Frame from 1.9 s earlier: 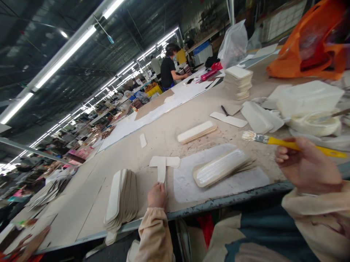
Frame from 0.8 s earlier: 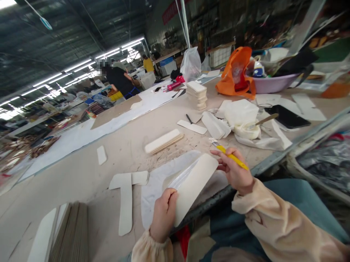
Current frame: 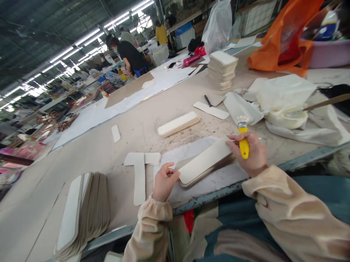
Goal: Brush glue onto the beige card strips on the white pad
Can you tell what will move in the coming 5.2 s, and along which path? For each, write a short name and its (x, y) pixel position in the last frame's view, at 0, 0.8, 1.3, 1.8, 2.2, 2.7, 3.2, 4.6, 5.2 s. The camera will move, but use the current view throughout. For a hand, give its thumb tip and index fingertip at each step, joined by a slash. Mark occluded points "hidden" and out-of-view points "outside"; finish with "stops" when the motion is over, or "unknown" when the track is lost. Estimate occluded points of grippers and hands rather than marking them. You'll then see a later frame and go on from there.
yellow-handled glue brush: (243, 140) (235, 142) (233, 143) (234, 147) (236, 145) (234, 144) (232, 145) (276, 141) (270, 141)
white rounded strip: (205, 162) (201, 166) (200, 165) (200, 165) (200, 165) (202, 164) (203, 164) (259, 201) (249, 190)
beige card strip: (198, 159) (198, 159) (198, 159) (198, 159) (198, 159) (198, 159) (206, 163) (277, 207) (263, 194)
left hand: (179, 172)/(174, 164) (179, 172)/(176, 166) (179, 172)/(176, 167) (179, 172)/(177, 169) (180, 172)/(178, 169) (191, 171)/(186, 162) (192, 171)/(189, 163) (231, 199)/(261, 214) (245, 208)/(257, 218)
right hand: (227, 143)/(236, 140) (224, 144)/(227, 143) (224, 147)/(224, 146) (226, 150)/(226, 148) (225, 149)/(229, 146) (224, 149)/(227, 146) (224, 150)/(227, 146) (253, 145)/(266, 140) (250, 147)/(263, 141)

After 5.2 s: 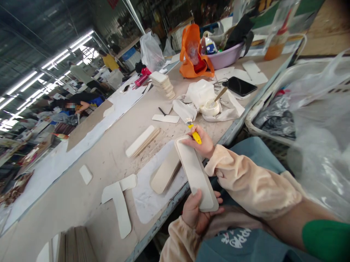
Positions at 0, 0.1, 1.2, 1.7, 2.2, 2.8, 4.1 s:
white rounded strip: (196, 173) (196, 172) (196, 174) (197, 172) (197, 175) (197, 176) (168, 211)
beige card strip: (196, 173) (196, 172) (196, 174) (197, 172) (197, 175) (197, 176) (168, 210)
left hand: (201, 188)/(212, 191) (203, 189)/(210, 190) (191, 186)/(209, 187) (206, 197)/(208, 190) (204, 199)/(207, 191) (205, 201)/(207, 194) (162, 217)/(162, 206)

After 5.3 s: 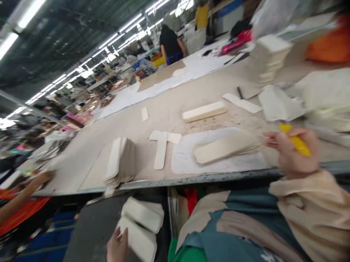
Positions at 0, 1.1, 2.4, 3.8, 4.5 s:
yellow-handled glue brush: hidden (238, 144) (276, 133) (281, 137) hidden
left hand: (130, 221)/(127, 220) (207, 161)/(196, 139) (205, 157)/(195, 136) (205, 157)/(197, 138) (206, 161)/(198, 140)

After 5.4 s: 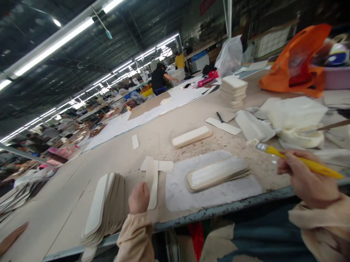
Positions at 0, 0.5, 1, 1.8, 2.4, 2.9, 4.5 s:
yellow-handled glue brush: (295, 159) (265, 161) (271, 159) (249, 155) (247, 154) (220, 172) (252, 157)
white rounded strip: (152, 183) (234, 185) (233, 178) (214, 169) (213, 169) (214, 170) (260, 202)
beige card strip: (217, 172) (217, 172) (217, 172) (217, 172) (217, 172) (217, 172) (243, 206)
left hand: (145, 184)/(148, 186) (207, 185)/(207, 192) (210, 190)/(209, 190) (191, 176)/(189, 173) (191, 176)/(190, 172) (191, 175)/(190, 172) (247, 227)/(260, 241)
right hand: (286, 154)/(282, 153) (259, 164)/(264, 162) (252, 158)/(264, 159) (237, 155)/(245, 156) (237, 157)/(242, 156) (215, 184)/(218, 179) (238, 162)/(249, 159)

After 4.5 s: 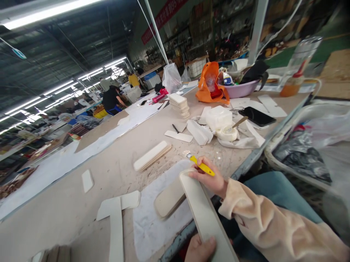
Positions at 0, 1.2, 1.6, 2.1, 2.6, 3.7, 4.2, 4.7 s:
yellow-handled glue brush: (200, 164) (205, 165) (206, 166) (205, 166) (207, 168) (163, 137) (173, 133) (213, 159)
white rounded strip: (205, 217) (209, 214) (211, 219) (211, 218) (210, 220) (148, 154) stops
beige card strip: (205, 217) (209, 214) (211, 219) (211, 218) (210, 220) (149, 156) stops
left hand: (213, 237)/(227, 244) (222, 247)/(226, 235) (222, 250)/(228, 240) (224, 253)/(226, 239) (222, 256)/(223, 241) (133, 162)/(131, 163) unknown
right hand: (190, 174)/(199, 166) (196, 173)/(203, 167) (197, 173)/(203, 168) (197, 174)/(203, 168) (198, 173)/(205, 168) (161, 141)/(161, 138) (166, 140)/(169, 136) (207, 159)/(206, 157)

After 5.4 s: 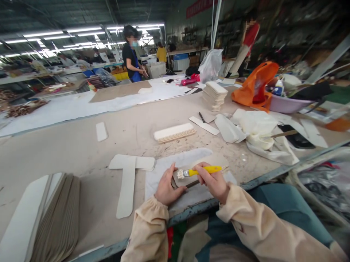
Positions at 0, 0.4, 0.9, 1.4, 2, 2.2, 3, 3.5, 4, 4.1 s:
yellow-handled glue brush: (200, 171) (197, 169) (224, 160) (237, 158) (219, 166) (235, 161) (202, 192) (214, 169) (205, 169) (195, 172)
right hand: (198, 166)/(195, 172) (195, 164)/(194, 170) (220, 155)/(219, 160) (229, 153)/(227, 158) (214, 161)/(215, 168) (229, 156)/(229, 162) (198, 189)/(198, 193) (207, 163)/(207, 169) (201, 163)/(201, 170) (195, 166)/(195, 173)

